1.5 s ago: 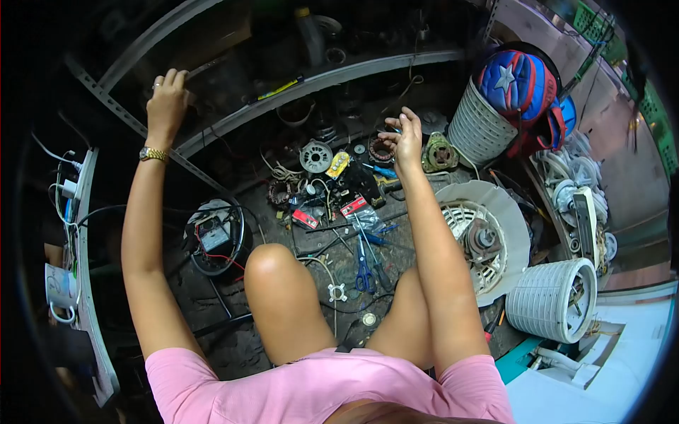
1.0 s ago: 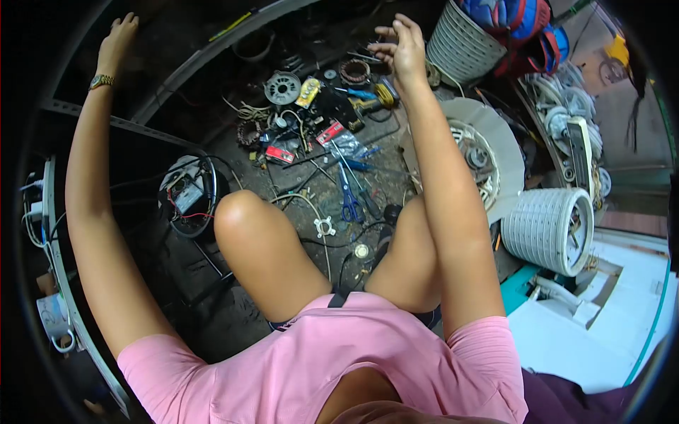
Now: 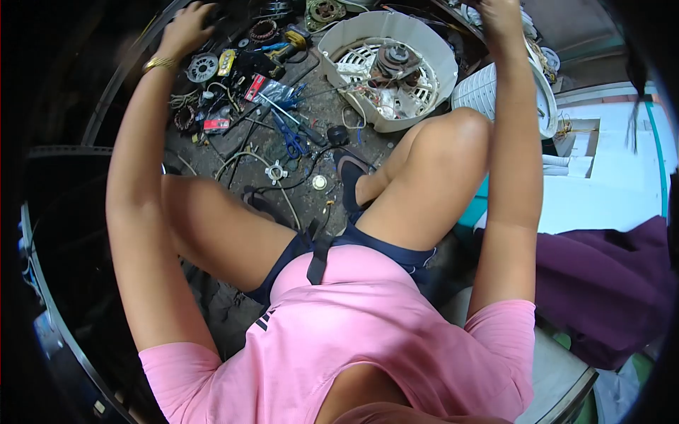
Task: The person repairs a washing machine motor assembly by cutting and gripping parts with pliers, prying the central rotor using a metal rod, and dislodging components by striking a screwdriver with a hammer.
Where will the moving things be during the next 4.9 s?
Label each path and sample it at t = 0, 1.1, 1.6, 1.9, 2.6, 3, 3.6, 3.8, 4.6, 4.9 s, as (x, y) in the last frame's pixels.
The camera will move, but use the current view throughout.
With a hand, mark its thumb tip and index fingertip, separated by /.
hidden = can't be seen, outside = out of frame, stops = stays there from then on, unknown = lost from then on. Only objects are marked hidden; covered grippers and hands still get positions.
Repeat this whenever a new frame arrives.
long blue-handled screwdriver: (296, 100) (296, 100) (296, 100) (296, 100) (296, 100) (296, 100) (302, 100) (324, 101) (452, 117) (425, 172)
small round white cap: (319, 182) hidden hidden hidden hidden (225, 132) (208, 94) stops
white star-shaped ring bracket: (276, 172) (276, 172) (276, 172) (277, 170) hidden hidden (210, 175) stops
left hand: (210, 30)/(211, 6) (321, 184)/(329, 176) (277, 125)/(273, 131) (270, 156)/(268, 157) (226, 159)/(213, 152) (213, 120)/(220, 124) (280, 95)/(280, 80) (320, 103)/(319, 97) (409, 60)/(404, 46) (409, 65)/(411, 53)
right hand: outside (390, 34)/(385, 24) (406, 46)/(399, 35) (390, 43)/(383, 30) (377, 43)/(369, 32) (381, 49)/(374, 37) (454, 30)/(449, 17) (479, 38)/(475, 23) (451, 122)/(456, 114) (422, 179)/(430, 175)

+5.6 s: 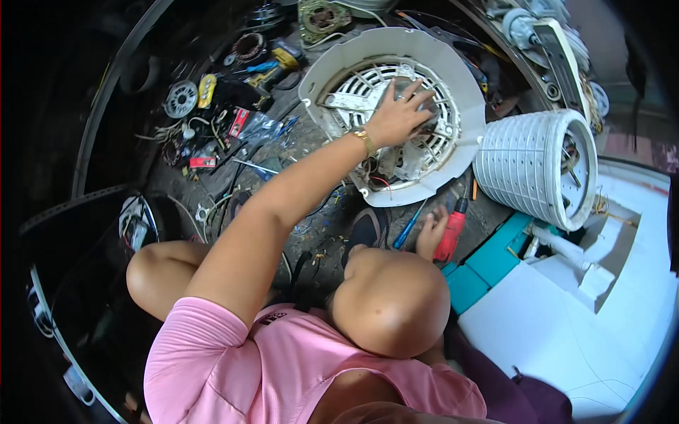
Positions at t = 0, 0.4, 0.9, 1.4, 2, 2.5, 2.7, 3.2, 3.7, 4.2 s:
white washer tub base with motor assembly: (393, 114) (397, 112) (386, 105) (364, 111) (367, 107) (375, 119) (376, 117) (376, 114) stops
left hand: (420, 126)/(426, 116) (303, 147)/(295, 136) (303, 170)/(293, 152) (276, 124)/(268, 117) (291, 138)/(287, 109) (321, 167)/(296, 139) (297, 164)/(298, 152) (203, 100)/(208, 83) (203, 104)/(208, 95) (203, 141)/(209, 133)
right hand: (426, 215)/(439, 206) (441, 167)/(443, 162) (398, 188)/(429, 168) (450, 180)/(445, 174) (448, 149)/(463, 151) (451, 186)/(459, 180) (455, 168)/(468, 159) (432, 149)/(454, 137) (431, 150)/(448, 136) (429, 150)/(446, 135)

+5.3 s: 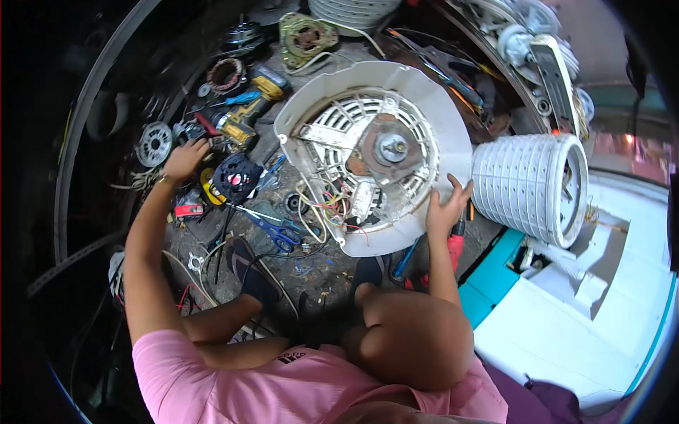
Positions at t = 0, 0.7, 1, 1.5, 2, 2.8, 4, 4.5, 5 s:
white washer tub base with motor assembly: (373, 156) (388, 159) (388, 159) (388, 159) (386, 158) (381, 156) stops
black and yellow pliers: hidden (120, 112) (232, 102) (441, 213) (502, 178) (459, 151) (444, 154) (437, 196) (434, 202)
left hand: (198, 159)/(207, 143) (145, 138)/(155, 116) (242, 188)/(253, 191) (414, 252)/(439, 261) (416, 168)/(422, 149) (411, 167)/(407, 160) (410, 168)/(407, 162) (410, 165)/(406, 160) (415, 163)/(416, 156)
right hand: (435, 191)/(450, 178) (350, 209)/(344, 190) (350, 203)/(340, 169) (429, 217)/(420, 207) (494, 222)/(487, 197) (493, 160)/(479, 152) (474, 153)/(467, 151) (438, 221)/(435, 209) (428, 222)/(426, 214)

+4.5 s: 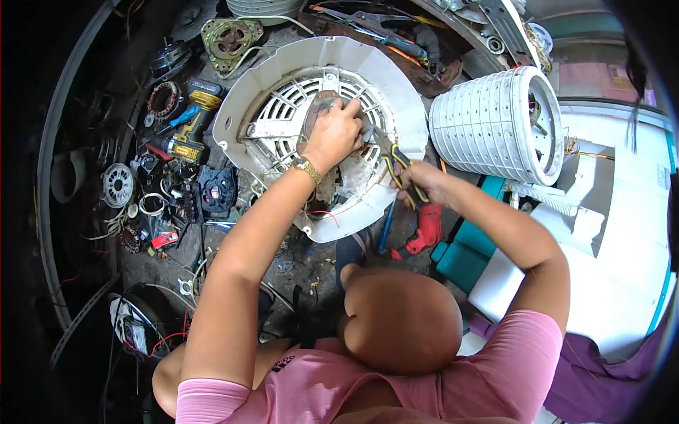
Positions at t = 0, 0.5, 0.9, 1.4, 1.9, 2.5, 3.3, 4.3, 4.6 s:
black and yellow pliers: (394, 159) (392, 167) (403, 156) (395, 164) (389, 163) (391, 156) (363, 200) (387, 152) (382, 150)
left hand: (356, 135)/(351, 130) (362, 131)/(361, 123) (360, 131)/(357, 123) (357, 136)/(351, 129) (357, 137)/(350, 130) (357, 137)/(349, 131) (305, 151)/(308, 135) (317, 131)/(303, 113) (321, 129)/(305, 115)
right hand: (401, 185)/(395, 174) (390, 189)/(387, 181) (412, 192)/(406, 177) (394, 188)/(388, 180) (391, 187)/(382, 180) (395, 170)/(382, 168) (391, 222)/(377, 203) (419, 168)/(398, 153) (406, 158)/(393, 148)

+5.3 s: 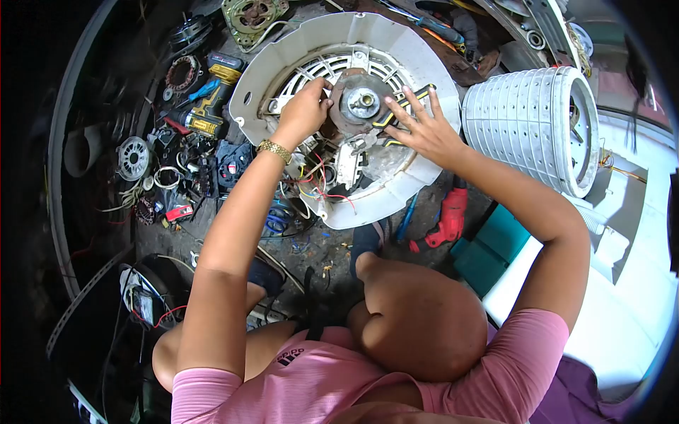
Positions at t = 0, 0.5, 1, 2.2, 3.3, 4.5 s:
black and yellow pliers: (388, 123) (387, 131) (415, 141) (387, 134) (453, 110) (481, 138)
left hand: (330, 100)/(327, 88) (327, 102)/(323, 89) (345, 139)/(344, 131) (348, 103)/(345, 98) (362, 148)/(355, 138) (355, 139)/(344, 140)
right hand: (405, 137)/(389, 127) (405, 135)/(399, 133) (441, 143)/(423, 132) (411, 127)/(397, 124) (471, 175)/(460, 147) (462, 178)/(466, 152)

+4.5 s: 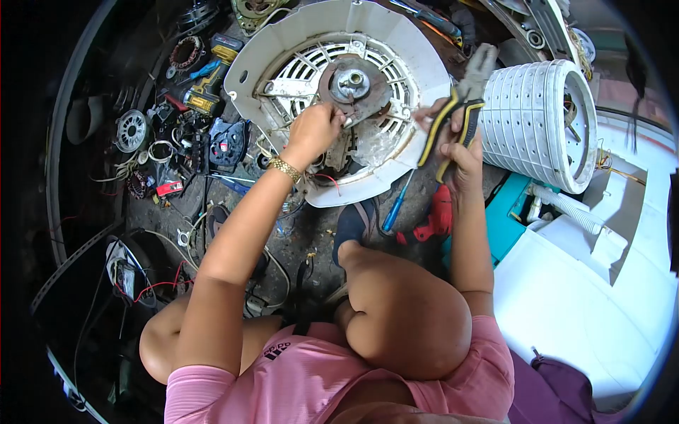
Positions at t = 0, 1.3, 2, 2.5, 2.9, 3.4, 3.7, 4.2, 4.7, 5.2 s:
black and yellow pliers: (462, 104) (383, 148) (404, 210) (411, 212) stops
blue-handled scissors: (240, 188) (240, 188) (251, 193) (261, 180) (382, 163) (402, 156) (386, 148) (460, 191) (401, 193) (401, 193)
left hand: (342, 117)/(332, 119) (339, 124)/(334, 123) (251, 177)/(226, 187) (260, 160)/(233, 150) (388, 150)/(373, 118) (344, 124)/(339, 127) (342, 123)/(340, 129) (344, 130)/(333, 118) (344, 114)/(353, 102) (341, 113)/(354, 102)
right hand: (445, 149)/(450, 125) (400, 172)/(377, 168) (399, 227)/(408, 215) (328, 193)/(320, 170) (391, 198)/(368, 173) (412, 163)/(401, 174) (390, 156)/(385, 165) (438, 203)/(449, 189) (393, 226)/(416, 218) (386, 227)/(414, 214)

